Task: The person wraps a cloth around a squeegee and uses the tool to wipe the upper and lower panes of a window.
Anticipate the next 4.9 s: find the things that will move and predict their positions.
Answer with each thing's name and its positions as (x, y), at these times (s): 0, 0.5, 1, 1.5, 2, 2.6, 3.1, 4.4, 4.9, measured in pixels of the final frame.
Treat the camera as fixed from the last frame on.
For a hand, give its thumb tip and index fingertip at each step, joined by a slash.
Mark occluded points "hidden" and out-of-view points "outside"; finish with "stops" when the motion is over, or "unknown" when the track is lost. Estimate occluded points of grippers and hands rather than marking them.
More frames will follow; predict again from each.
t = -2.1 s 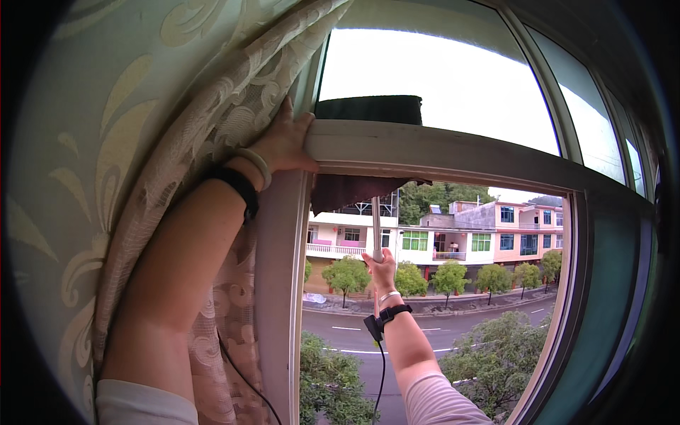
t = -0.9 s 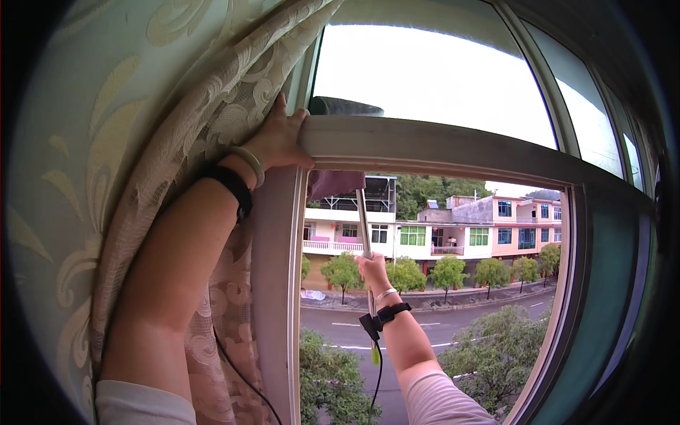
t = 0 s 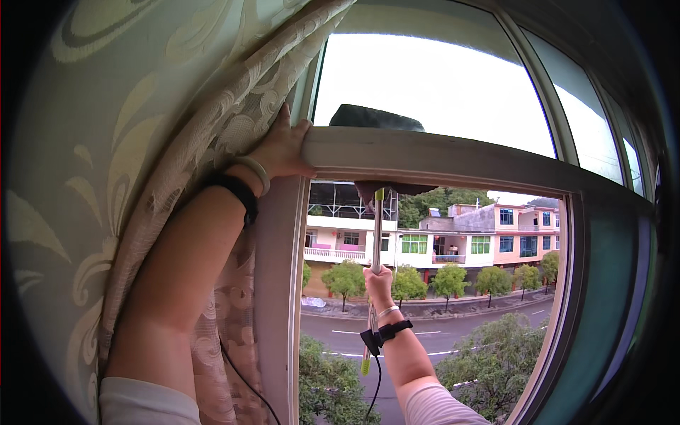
green and metal long-handled squeegee: (377, 234) (380, 233) (374, 235) (388, 240) (380, 233) (374, 235) (398, 232) (362, 230) (340, 251)
dark purple cloth: (382, 186) (375, 188) (353, 187) (378, 190) (355, 187) (350, 187) (366, 188) (340, 187) (344, 195)
left hand: (311, 177)/(308, 122) (314, 176)/(311, 120) (328, 124)/(312, 117) (303, 118)/(315, 115) (301, 120)/(313, 119) (305, 116)/(307, 99) (313, 123)/(317, 118) (295, 121)/(297, 98) (310, 122)/(311, 95)
right hand: (365, 266)/(367, 273) (367, 267)/(370, 273) (366, 270)/(370, 276) (379, 274)/(381, 279) (378, 268)/(381, 274) (367, 270)/(371, 277) (392, 264)/(396, 270) (353, 263)/(359, 269) (326, 283)/(329, 290)

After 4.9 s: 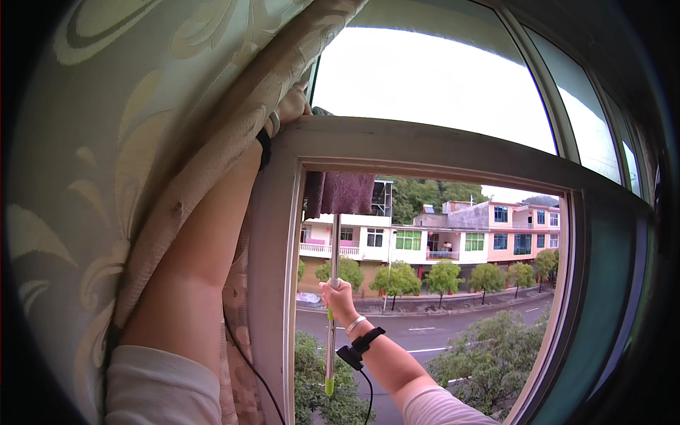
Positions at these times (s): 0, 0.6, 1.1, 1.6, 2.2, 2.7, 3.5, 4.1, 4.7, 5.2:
green and metal long-handled squeegee: (336, 246) (343, 232) (353, 221) (349, 235) (406, 381) (508, 398) (562, 300) (434, 225) (466, 243) (535, 237)
dark purple cloth: (340, 189) (341, 183) (347, 179) (333, 185) (411, 297) (547, 296) (579, 151) (399, 113) (414, 113) (481, 105)
left hand: (306, 113)/(307, 85) (300, 112)/(304, 113) (300, 107)/(309, 110) (303, 107)/(311, 113) (285, 103)/(300, 110) (331, 100)/(333, 100) (351, 127)/(359, 113) (444, 185)/(430, 193) (471, 174)/(464, 179) (519, 184)/(508, 177)
right hand: (321, 280)/(325, 287) (330, 265)/(335, 272) (341, 251)/(345, 256) (337, 268)/(342, 275) (391, 396)/(394, 404) (484, 411)/(487, 422) (521, 374)/(560, 334) (426, 290)/(451, 240) outside outside/(513, 424)

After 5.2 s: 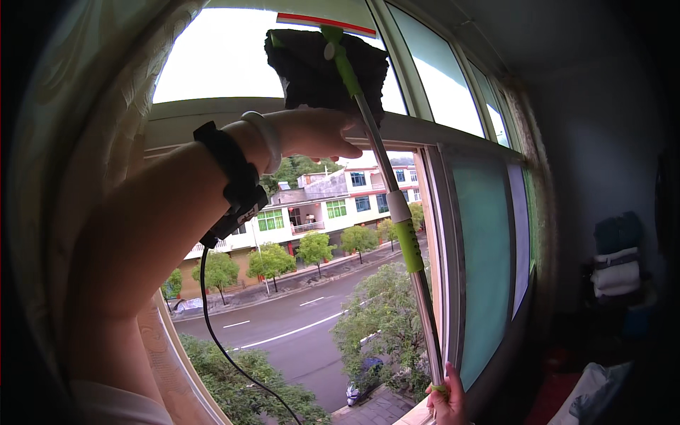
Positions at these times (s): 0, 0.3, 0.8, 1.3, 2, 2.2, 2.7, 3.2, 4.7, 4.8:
green and metal long-handled squeegee: (394, 193) (429, 193) (438, 186) (390, 28) (407, 102) (436, 189) (386, 25) (427, 133) (399, 141) (407, 123)
dark purple cloth: (324, 72) (360, 90) (368, 86) outside (337, 39) (339, 89) outside (365, 56) (304, 66) (311, 53)
left hand: (364, 142)/(353, 138) (227, 125)/(238, 74) (152, 160)/(163, 91) (154, 153)/(170, 93) (147, 154)/(162, 99) (144, 156)/(156, 104) (151, 151)/(165, 99) (144, 155)/(159, 99) (151, 152)/(166, 103) (154, 147)/(170, 98)
right hand: (437, 393)/(446, 368) (476, 360)/(483, 337) (478, 351)/(494, 315) (445, 106)/(439, 69) (479, 252)/(483, 217) (513, 352)/(520, 328) (453, 118)/(452, 104) (474, 274)/(479, 255) (499, 328)/(506, 300) (502, 313)/(509, 286)

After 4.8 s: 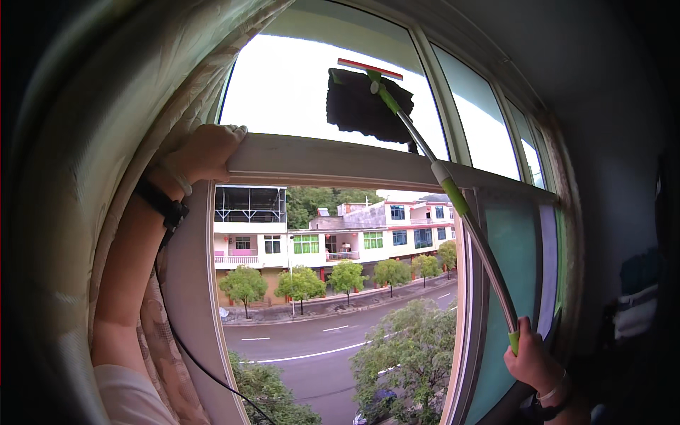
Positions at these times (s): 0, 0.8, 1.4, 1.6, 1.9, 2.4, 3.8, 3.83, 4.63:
green and metal long-handled squeegee: (441, 172) (398, 158) (335, 37) (329, 54) (369, 158) (333, 41) (319, 37) (324, 41) (355, 57)
dark purple cloth: (364, 106) (320, 90) (298, 17) (288, 29) (277, 99) (278, 36) (297, 14) (299, 16) (324, 23)
right hand: (509, 339)/(517, 316) (487, 322)/(492, 297) (386, 109)/(389, 109) (395, 155)/(398, 141) (494, 347)/(502, 313) (383, 85)/(385, 53) (361, 114)/(353, 72) (364, 120)/(356, 77) (406, 171)/(394, 122)

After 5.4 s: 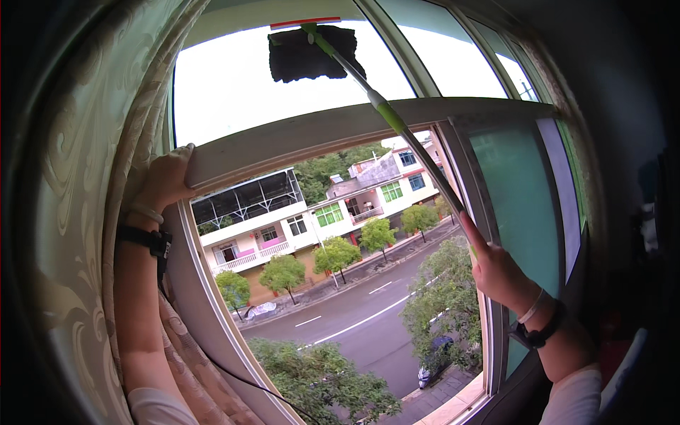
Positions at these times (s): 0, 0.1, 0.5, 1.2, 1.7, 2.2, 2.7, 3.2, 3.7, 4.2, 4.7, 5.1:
green and metal long-handled squeegee: (379, 103) (368, 56) (402, 83) (403, 182) (290, 233) (255, 255) (269, 257) (254, 249) (313, 228) (346, 223) (299, 241) (282, 252)
dark purple cloth: (310, 54) (305, 24) (336, 34) (345, 81) (222, 108) (171, 117) (169, 114) (175, 125) (196, 123) (256, 108) (242, 122) (246, 126)
left hand: (191, 189)/(190, 143) (190, 187)/(191, 140) (188, 185)/(188, 142) (198, 179)/(190, 119) (152, 162)/(139, 109) (183, 146)/(163, 112) (202, 131)/(190, 115) (206, 132)/(184, 95) (218, 187)/(197, 143) (200, 188)/(184, 141) stops
right hand: (479, 261)/(469, 212) (467, 180)/(451, 130) (481, 220)/(469, 171) (445, 385)/(458, 340) (407, 415)/(396, 379) outside/(383, 394) (382, 405)/(366, 373) (239, 237)/(243, 246) (286, 198)/(283, 167) (312, 184)/(313, 145) (256, 189)/(256, 148) (238, 167)/(240, 149)

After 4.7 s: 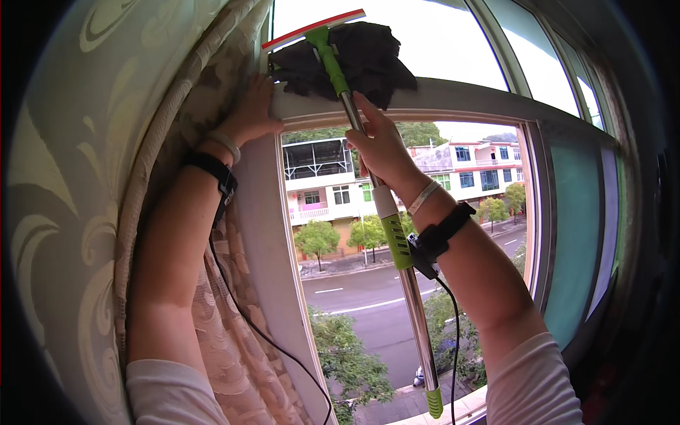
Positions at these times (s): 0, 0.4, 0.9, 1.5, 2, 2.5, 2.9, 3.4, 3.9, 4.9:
green and metal long-handled squeegee: (382, 197) (361, 206) (429, 187) (512, 179) (550, 183) (438, 165) (505, 174) (512, 174) (478, 165) (561, 203)
dark purple cloth: (348, 64) (350, 69) (363, 63) (461, 70) (561, 78) (346, 52) (425, 59) (423, 56) (365, 56) (550, 77)
left hand: (278, 125)/(272, 77) (277, 124)/(274, 78) (271, 122)/(266, 78) (262, 120)/(262, 75) (269, 121)/(267, 74) (274, 127)/(274, 83) (273, 120)/(272, 75) (272, 120)/(266, 77) (268, 122)/(266, 83) (258, 123)/(257, 79)
right hand: (351, 133)/(356, 94) (335, 107)/(336, 92) (385, 94)/(380, 81) (483, 98)/(478, 86) (536, 100)/(540, 82) (376, 78)/(370, 64) (459, 93)/(454, 76) (460, 91)/(457, 72) (410, 92)/(401, 73) (544, 119)/(542, 94)

